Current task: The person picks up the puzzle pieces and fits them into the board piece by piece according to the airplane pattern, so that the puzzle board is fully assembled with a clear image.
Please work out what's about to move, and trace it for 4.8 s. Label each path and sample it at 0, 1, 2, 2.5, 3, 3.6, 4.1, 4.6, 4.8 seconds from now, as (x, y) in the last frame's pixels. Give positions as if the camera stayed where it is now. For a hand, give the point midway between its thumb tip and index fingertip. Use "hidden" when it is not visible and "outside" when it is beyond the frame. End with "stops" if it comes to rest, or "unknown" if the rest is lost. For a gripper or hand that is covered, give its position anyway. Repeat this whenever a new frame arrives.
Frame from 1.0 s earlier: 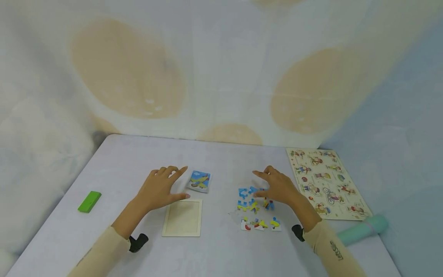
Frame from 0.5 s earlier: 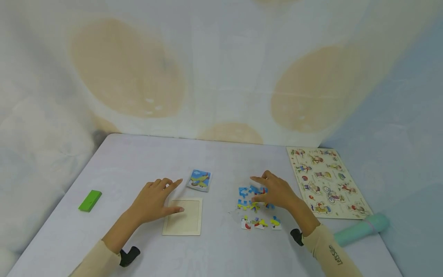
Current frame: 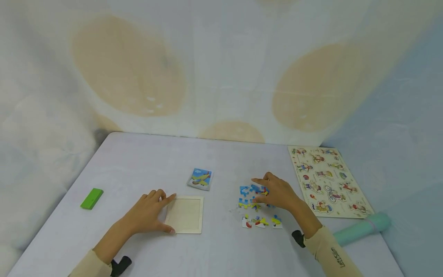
blue sky corner puzzle piece: (244, 191) (244, 191) (238, 187) (207, 198) (188, 204) (183, 203) stops
right hand: (253, 190) (245, 192) (237, 190) (207, 199) (189, 206) (187, 214) (185, 211) (223, 196) (240, 193)

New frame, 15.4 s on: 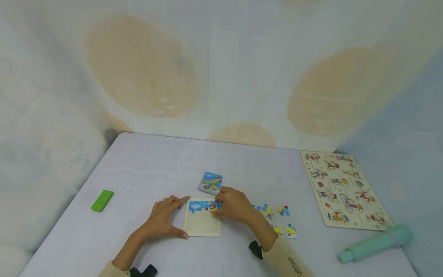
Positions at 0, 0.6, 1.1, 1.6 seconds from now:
right hand: (216, 209) (213, 208) (215, 219) (215, 220)

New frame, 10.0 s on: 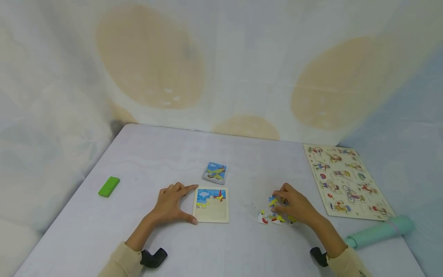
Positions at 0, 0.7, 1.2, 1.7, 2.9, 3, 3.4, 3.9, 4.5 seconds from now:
yellow airplane fuselage puzzle piece: (273, 202) (263, 199) (245, 200) (232, 201) (211, 203) stops
right hand: (273, 202) (262, 201) (244, 202) (230, 204) (211, 203) (211, 203) (209, 202) (213, 215) (238, 204)

